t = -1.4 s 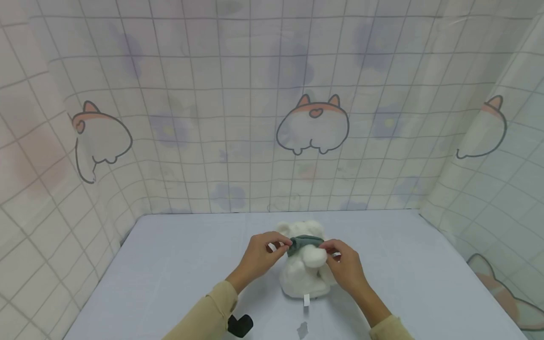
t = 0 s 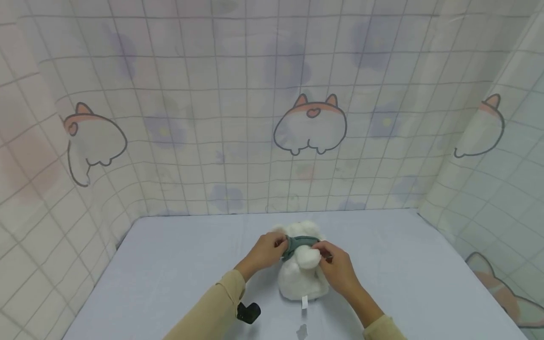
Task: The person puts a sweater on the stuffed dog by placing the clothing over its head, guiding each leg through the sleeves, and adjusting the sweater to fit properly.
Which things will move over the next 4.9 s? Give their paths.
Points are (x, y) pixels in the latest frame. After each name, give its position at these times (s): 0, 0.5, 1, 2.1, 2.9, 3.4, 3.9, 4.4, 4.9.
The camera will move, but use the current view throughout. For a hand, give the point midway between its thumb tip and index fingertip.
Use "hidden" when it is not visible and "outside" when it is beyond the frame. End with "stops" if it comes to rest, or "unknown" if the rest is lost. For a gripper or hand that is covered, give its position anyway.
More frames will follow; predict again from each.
small green sweater: (298, 243) (295, 244) (295, 245) (295, 247) (297, 252) (299, 254) (297, 253) (297, 249) (302, 244)
left hand: (285, 244) (282, 246) (285, 249) (289, 252) (295, 255) (295, 257) (293, 253) stops
right hand: (312, 250) (303, 250) (300, 254) (302, 256) (303, 254) (304, 255) (300, 251) (299, 251) (301, 247)

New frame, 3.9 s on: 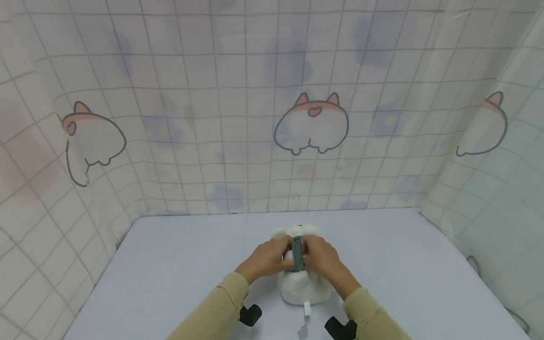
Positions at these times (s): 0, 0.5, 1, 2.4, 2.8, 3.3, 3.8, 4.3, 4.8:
white stuffed dog: (301, 265) (301, 265) (301, 263) (275, 261) (270, 261) stops
small green sweater: (298, 253) (297, 249) (303, 244) (279, 239) (274, 238) (272, 238) (272, 240) (273, 241) (279, 247)
left hand: (294, 253) (294, 251) (294, 250) (255, 245) (249, 248) (246, 251) (247, 248) (258, 250) (269, 248)
right hand: (301, 252) (299, 251) (302, 248) (306, 243) (299, 241) (290, 235) (286, 240) (283, 242) (280, 251)

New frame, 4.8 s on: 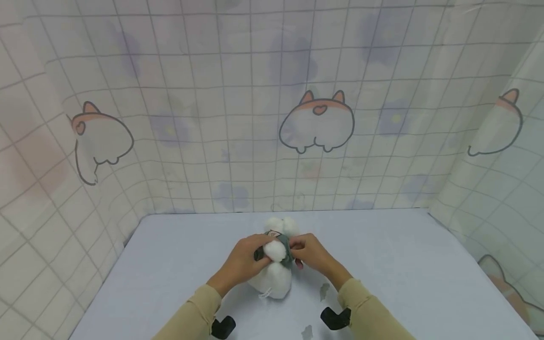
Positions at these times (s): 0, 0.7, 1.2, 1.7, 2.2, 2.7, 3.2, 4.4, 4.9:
white stuffed dog: (275, 259) (277, 260) (278, 262) (279, 262) (282, 261) (286, 259) (298, 253) stops
small green sweater: (285, 245) (294, 251) (290, 249) (287, 250) (286, 246) (291, 243) (295, 243) (285, 240) (293, 245)
left hand: (275, 246) (278, 245) (280, 249) (282, 249) (277, 238) (274, 245) (278, 261) (303, 257) (291, 254)
right hand: (286, 249) (289, 248) (288, 250) (290, 252) (293, 251) (300, 244) (313, 235) (301, 238) (303, 236)

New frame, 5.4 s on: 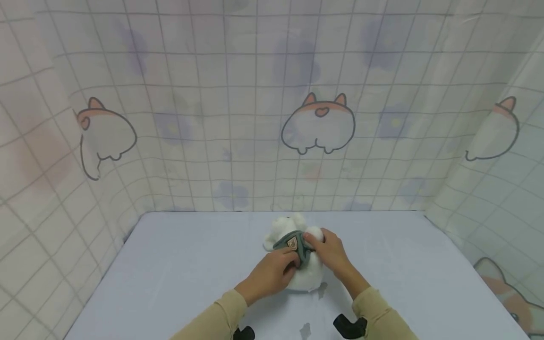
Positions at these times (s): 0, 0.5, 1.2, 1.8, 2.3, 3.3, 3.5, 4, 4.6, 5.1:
white stuffed dog: (297, 252) (293, 255) (289, 255) (295, 245) (300, 242) (292, 239) stops
small green sweater: (294, 246) (286, 256) (286, 245) (290, 240) stops
left hand: (296, 262) (289, 241) (281, 247) (272, 238) (278, 234) (277, 236) (279, 232) (282, 228) (292, 246) (290, 252)
right hand: (305, 234) (307, 230) (294, 244) (302, 238) (301, 232) (303, 239) (301, 246) (300, 247) (299, 245) (297, 250)

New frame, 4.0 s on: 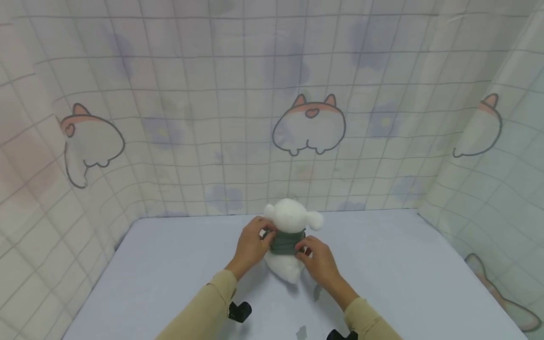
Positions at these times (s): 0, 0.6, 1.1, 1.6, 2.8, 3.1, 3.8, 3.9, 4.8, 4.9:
small green sweater: (286, 243) (287, 241) (288, 243) (287, 250) stops
left hand: (275, 230) (286, 248) (284, 255) (277, 263) (272, 269) (270, 270) (276, 265) (278, 264) stops
right hand: (294, 249) (293, 247) (291, 253) (294, 267) (299, 270) (299, 268) (294, 263) stops

